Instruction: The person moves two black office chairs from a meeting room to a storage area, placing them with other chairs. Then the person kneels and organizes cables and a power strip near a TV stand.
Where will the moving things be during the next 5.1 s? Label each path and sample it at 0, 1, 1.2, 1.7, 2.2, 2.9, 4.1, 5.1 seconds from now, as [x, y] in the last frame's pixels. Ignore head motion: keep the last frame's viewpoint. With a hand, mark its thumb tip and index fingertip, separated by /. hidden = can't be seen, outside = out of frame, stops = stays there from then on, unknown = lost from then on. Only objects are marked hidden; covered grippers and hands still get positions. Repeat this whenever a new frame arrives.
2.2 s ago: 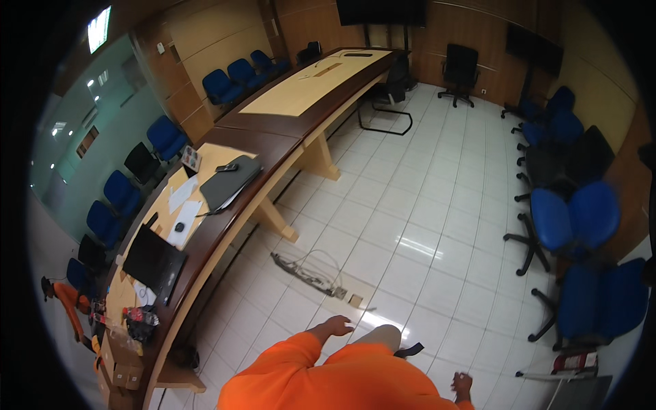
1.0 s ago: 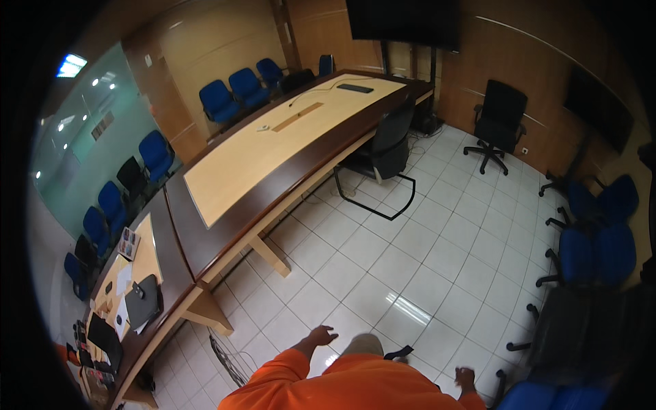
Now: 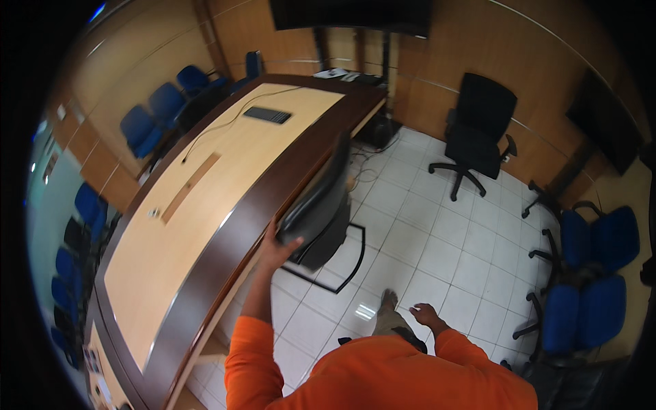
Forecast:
black leather sled-base chair: [319, 223] [318, 217] [322, 218] [324, 241] [342, 263] [388, 277] [426, 258] [442, 264]
left hand: [301, 240]/[274, 219] [312, 225]/[297, 207] [322, 232]/[304, 217] [351, 264]/[333, 250] [402, 294]/[383, 279] [404, 325]/[384, 322] [482, 304]/[469, 297] [389, 274]/[376, 269]
right hand: [408, 309]/[414, 306] [451, 322]/[454, 322] [467, 329]/[469, 332] [478, 302]/[479, 302] [478, 280]/[480, 280] [436, 260]/[446, 227] [462, 192]/[460, 167] [490, 219]/[509, 204]

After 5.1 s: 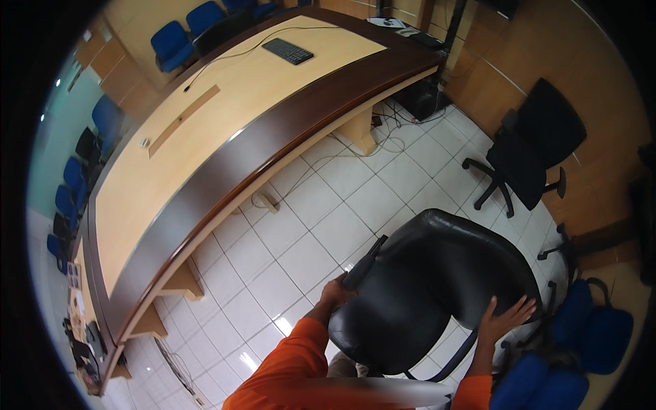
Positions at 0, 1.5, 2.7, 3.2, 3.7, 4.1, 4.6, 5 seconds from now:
black leather sled-base chair: [428, 292] [393, 311] outside outside hidden hidden hidden hidden
left hand: [358, 293]/[349, 278] [318, 361]/[305, 365] outside outside unknown
right hand: [498, 296]/[528, 296] [459, 330]/[464, 334] outside outside outside unknown

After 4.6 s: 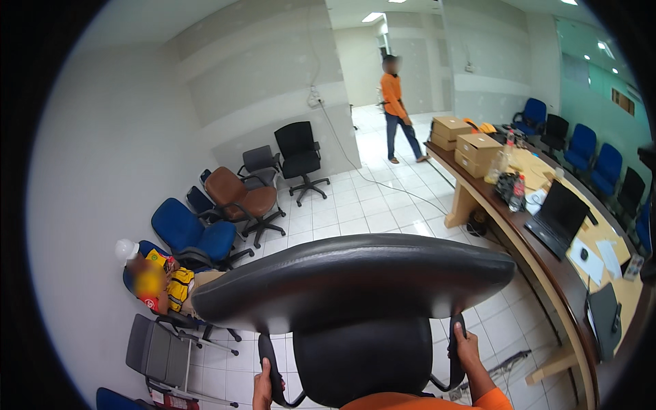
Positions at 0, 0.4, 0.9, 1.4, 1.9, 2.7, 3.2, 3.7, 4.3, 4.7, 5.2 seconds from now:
black leather sled-base chair: [359, 318] [343, 220] [340, 184] [345, 153] [359, 129] [393, 109] [397, 102] [400, 97] [384, 95] [364, 91] [341, 95]
left hand: [264, 357]/[280, 376] [261, 263]/[271, 283] [279, 212]/[285, 230] [294, 180]/[299, 194] [320, 150]/[323, 162] [362, 115]/[363, 124] [372, 107]/[372, 116] [378, 100]/[377, 108] [365, 99]/[367, 107] [349, 96]/[351, 104] [333, 99]/[336, 106]
right hand: [457, 323]/[451, 341] [424, 245]/[421, 264] [396, 189]/[397, 205] [387, 151]/[389, 163] [394, 131]/[395, 141] [424, 120]/[422, 127] [423, 109]/[423, 116] [425, 107]/[425, 115] [409, 99]/[409, 106] [388, 93]/[389, 98] [363, 95]/[364, 99]

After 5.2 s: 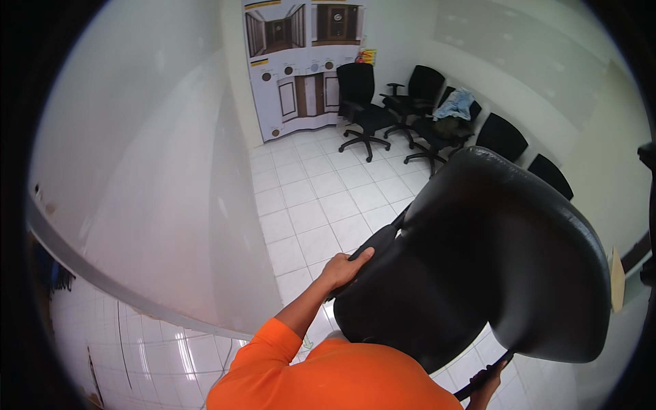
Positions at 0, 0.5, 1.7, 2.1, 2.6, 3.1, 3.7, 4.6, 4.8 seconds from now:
black leather sled-base chair: [472, 266] [456, 207] [420, 164] [416, 157] [419, 163] [417, 162] [416, 167] [422, 169] [423, 171]
left hand: [373, 250]/[356, 273] [372, 218]/[367, 241] [391, 194]/[393, 210] [398, 178]/[399, 195] [403, 174]/[405, 187] [400, 173]/[402, 184] [404, 186]/[407, 195] [415, 198]/[401, 206] [429, 265]/[419, 276]
right hand: [507, 361]/[488, 366] [504, 269]/[491, 278] [471, 174]/[471, 184] [462, 161]/[463, 170] [459, 163]/[460, 171] [451, 159]/[455, 169] [449, 161]/[452, 168] [457, 186]/[461, 178] [449, 220]/[450, 221]

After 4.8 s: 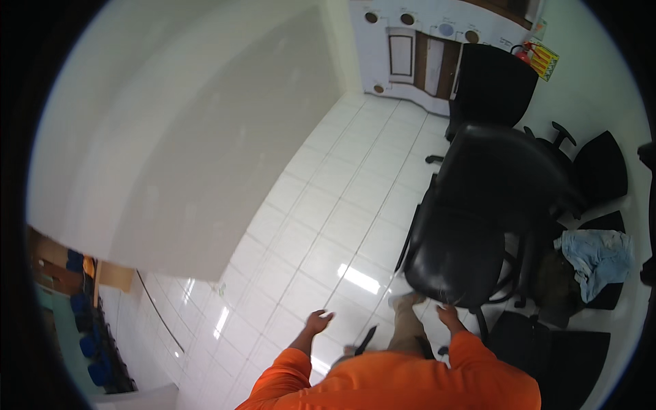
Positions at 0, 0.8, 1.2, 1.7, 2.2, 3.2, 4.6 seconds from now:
left hand: [334, 315]/[324, 310] [313, 354]/[311, 357] [263, 363]/[271, 366] [220, 362]/[229, 367] [170, 317]/[174, 322] [137, 226]/[140, 230] [139, 150]/[140, 154]
right hand: [434, 306]/[441, 306] [366, 260]/[375, 263] [264, 250]/[271, 248] [231, 275]/[239, 272] [212, 282]/[220, 281] [173, 216]/[176, 213] [164, 136]/[166, 136]

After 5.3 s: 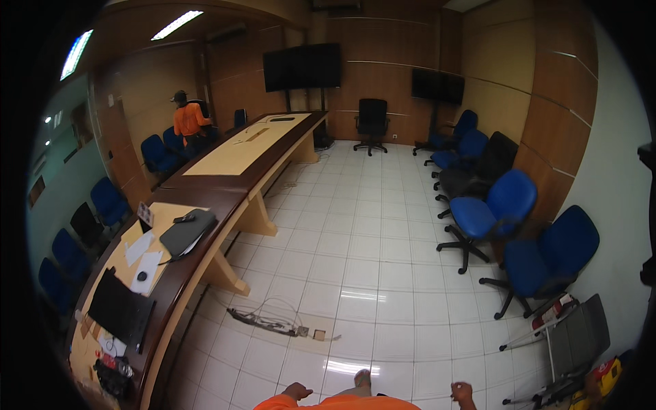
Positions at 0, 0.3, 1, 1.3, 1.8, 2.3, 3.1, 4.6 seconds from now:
left hand: [315, 393]/[303, 395] [360, 312]/[352, 310] [361, 257]/[352, 264] [366, 229]/[359, 237] [367, 185]/[360, 189] [366, 171]/[361, 177] [378, 141]/[374, 145] [391, 123]/[384, 125]
right hand: [450, 386]/[452, 387] [444, 376]/[440, 385] [452, 246]/[454, 247] [439, 234]/[441, 238] [425, 209]/[425, 212] [419, 166]/[420, 168] [417, 162]/[418, 164] [384, 105]/[386, 103]

